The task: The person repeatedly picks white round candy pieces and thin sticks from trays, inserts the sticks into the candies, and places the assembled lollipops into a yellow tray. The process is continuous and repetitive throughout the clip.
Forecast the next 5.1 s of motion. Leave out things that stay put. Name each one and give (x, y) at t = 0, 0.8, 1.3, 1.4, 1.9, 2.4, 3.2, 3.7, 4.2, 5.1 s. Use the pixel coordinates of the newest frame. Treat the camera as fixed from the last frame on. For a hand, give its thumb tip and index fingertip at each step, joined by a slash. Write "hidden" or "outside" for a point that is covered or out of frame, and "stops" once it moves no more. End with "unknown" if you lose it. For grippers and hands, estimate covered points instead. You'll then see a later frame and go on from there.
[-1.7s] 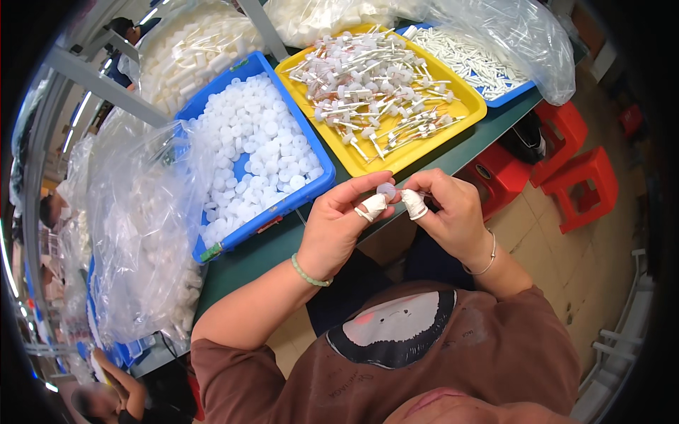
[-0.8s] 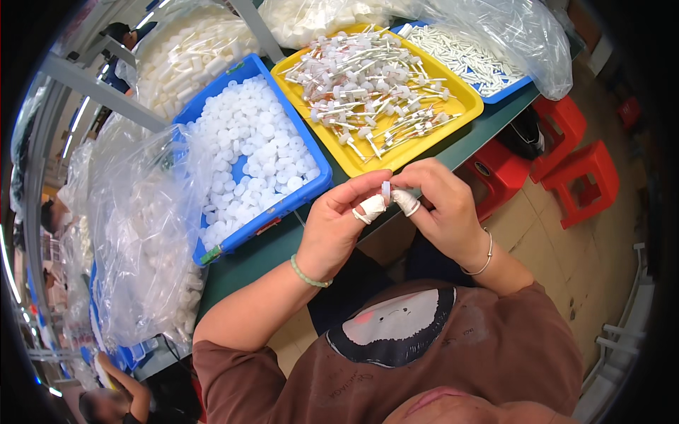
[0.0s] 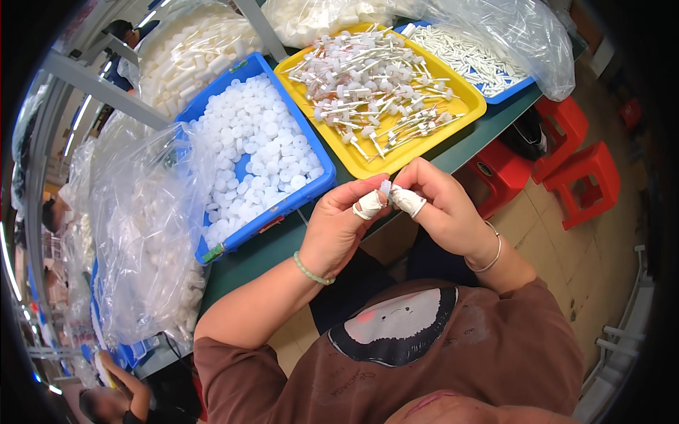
translucent white round disc: (385, 188) (379, 181) (379, 183) (381, 183) (370, 177) (372, 180) (379, 177) hidden hidden hidden
thin white stick with collar: (394, 190) (403, 182) (404, 182) (405, 181) (394, 174) (397, 180) (395, 181) hidden hidden hidden
left hand: (378, 197)/(384, 179) (372, 186)/(375, 176) (373, 190)/(378, 177) (374, 189)/(379, 176) (363, 181)/(369, 168) (365, 184)/(372, 171) (377, 190)/(384, 165) (381, 191)/(379, 146) (299, 124)/(280, 100) (214, 116)/(242, 109)
right hand: (402, 202)/(400, 193) (473, 79)/(468, 66) (478, 67)/(467, 53) (482, 62)/(473, 46) (418, 184)/(408, 169) (423, 186)/(409, 175) (411, 192)/(409, 179) (372, 70)/(357, 53) (392, 134)/(375, 114) (391, 135)/(373, 117)

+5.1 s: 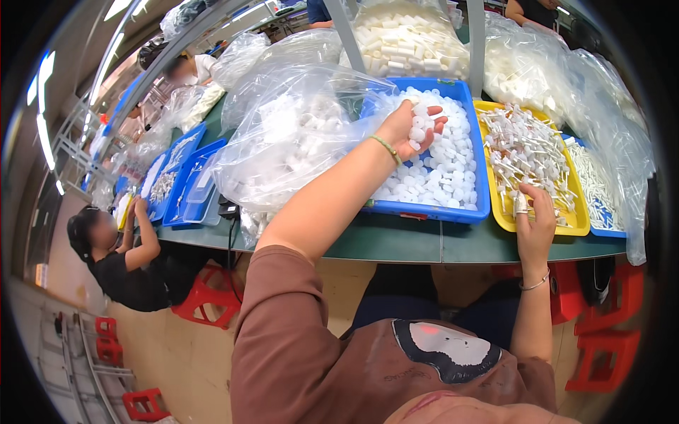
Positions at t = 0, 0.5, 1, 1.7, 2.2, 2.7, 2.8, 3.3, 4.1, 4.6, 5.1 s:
handful of translucent white discs: (421, 123) (433, 123) (448, 123) (481, 252) stops
left hand: (420, 101)/(441, 113) (448, 104)/(447, 110) (448, 99)/(458, 106) (497, 230)/(511, 232) (499, 230)/(511, 234) (500, 232)/(509, 235) (499, 230)/(510, 233) (499, 229)/(509, 234) (499, 228)/(511, 235) (500, 229)/(511, 234) (501, 231)/(511, 227)
right hand: (527, 208)/(525, 187) (527, 209)/(524, 191) (538, 207)/(540, 187) (562, 220)/(556, 211) (552, 219)/(550, 212) (535, 218)/(533, 210) (535, 216)/(532, 209) (531, 212)/(527, 203) (529, 216)/(526, 209) (525, 213)/(522, 206) (543, 222)/(543, 210)

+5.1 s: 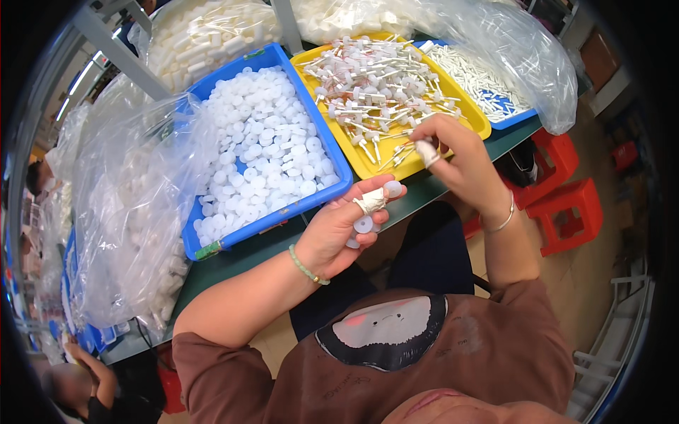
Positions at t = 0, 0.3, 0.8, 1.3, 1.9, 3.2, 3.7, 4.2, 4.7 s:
handful of translucent white discs: (363, 226) (360, 224) (361, 225) (368, 219) (365, 211) (366, 214) (367, 213) (367, 222) (366, 219)
thin white stick with collar: hidden (424, 204) (426, 205) (430, 209) (429, 216) (405, 207) (400, 200) (401, 197) (400, 204)
left hand: (376, 191)/(389, 175) (372, 189)/(384, 174) (375, 198)/(381, 174) (387, 210)/(386, 178) stops
right hand: (426, 151)/(421, 138) (408, 204)/(412, 194) (406, 206)/(414, 199) (409, 211)/(417, 204) (408, 216)/(413, 211) (413, 207)/(407, 213) (408, 214)/(414, 206) (410, 212)/(417, 204) (410, 217)/(416, 202)

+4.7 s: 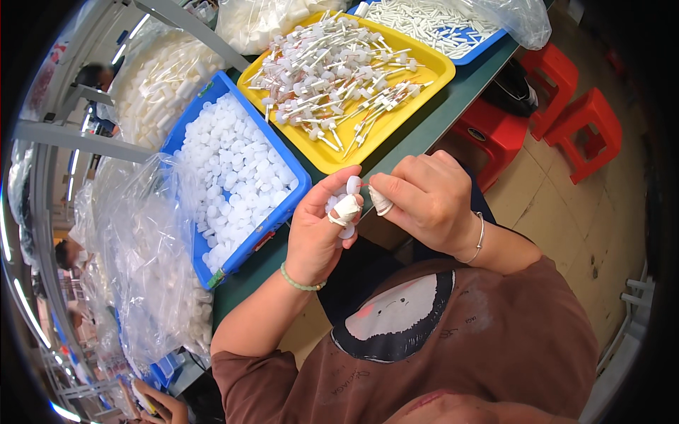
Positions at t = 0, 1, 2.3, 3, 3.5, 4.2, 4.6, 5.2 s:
handful of translucent white discs: (339, 211) (345, 220) (340, 213) (337, 223) (337, 223) (339, 212) (349, 222) (349, 231)
translucent white round disc: (353, 185) (355, 178) (358, 187) (345, 185) (345, 182) (356, 185) (351, 163) hidden
thin white stick with collar: (366, 187) (361, 181) (365, 192) (370, 183) (371, 179) (373, 183) (368, 161) hidden
left hand: (357, 200)/(354, 168) (343, 185)/(363, 165) (352, 191)/(359, 177) (333, 189)/(342, 172) (335, 184)/(344, 171) (352, 193)/(353, 176) (355, 187)/(364, 165) (349, 200)/(375, 189)
right hand: (384, 196)/(379, 181) (375, 187)/(371, 174) (370, 202)/(366, 187) (448, 39)/(436, 35) (420, 108)/(406, 92) (391, 189)/(381, 166) (385, 161)/(376, 150) (370, 114)/(358, 109)

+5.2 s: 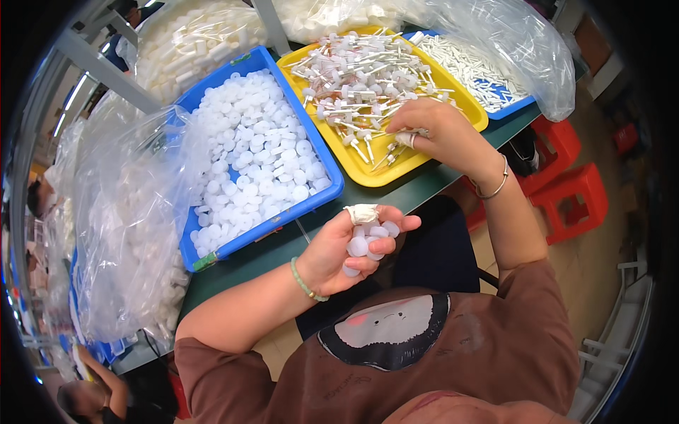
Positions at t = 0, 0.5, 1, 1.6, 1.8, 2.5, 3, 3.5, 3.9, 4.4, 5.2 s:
handful of translucent white discs: (366, 243) (358, 241) (355, 235) (358, 234) (358, 235) (356, 236) stops
translucent white round disc: hidden (372, 213) (374, 205) (383, 195) (385, 196) (380, 193) (381, 197) (381, 204) (376, 200) stops
thin white stick with collar: hidden hidden (438, 187) (431, 208) (415, 205) (391, 200) (390, 204) (391, 210) (402, 205) (400, 202) (396, 203)
left hand: (374, 212)/(401, 208) (366, 195)/(386, 201) (367, 194)/(388, 190) (370, 192)/(386, 187) (372, 197)/(387, 189) (373, 195)/(380, 190) (376, 200)/(380, 195) (377, 202)/(381, 200) (371, 196)/(378, 195) (361, 188)/(376, 189) (367, 192)/(376, 192)
right hand: (407, 137)/(397, 129) (404, 131)/(397, 125) (426, 197)/(422, 174) (410, 213)/(419, 196) (398, 212)/(407, 194) (398, 209)/(395, 187) (393, 212)/(400, 202) (399, 216)/(401, 199) (485, 97)/(483, 92) (433, 207)/(426, 193) (423, 216)/(418, 198)

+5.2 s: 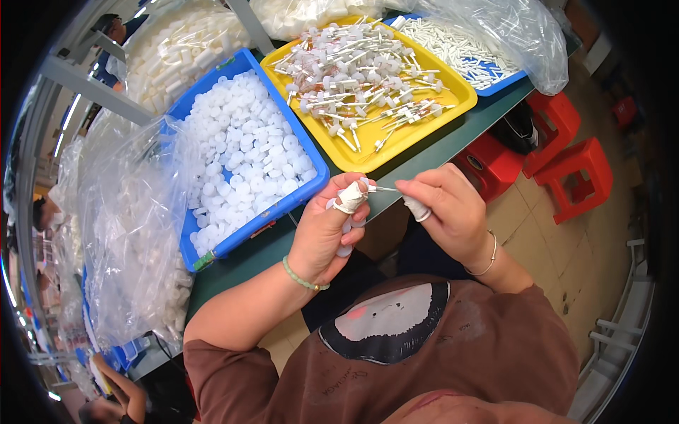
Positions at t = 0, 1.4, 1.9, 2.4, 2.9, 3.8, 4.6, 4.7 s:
handful of translucent white discs: (345, 230) (356, 230) (350, 214) (355, 219) (345, 207) (352, 219) (340, 209) (343, 208)
thin white stick with collar: hidden hidden hidden (394, 161) (366, 245) (403, 183) (401, 225) (409, 215)
translucent white round disc: hidden hidden hidden hidden hidden (373, 187) (369, 208) (374, 200)
left hand: (353, 181)/(364, 180) (358, 195)/(384, 189) (344, 179)/(366, 168) (357, 185)/(371, 173) (335, 172)/(352, 165) (354, 188)/(366, 173) (330, 177)/(347, 167) (333, 177)/(350, 167)
right hand: (413, 200)/(405, 181) (375, 95)/(360, 87) (379, 122)/(377, 116) (402, 168)/(393, 153) (350, 251)/(354, 238) (388, 196)/(386, 173) (374, 221)/(379, 198) (379, 211)/(382, 189)

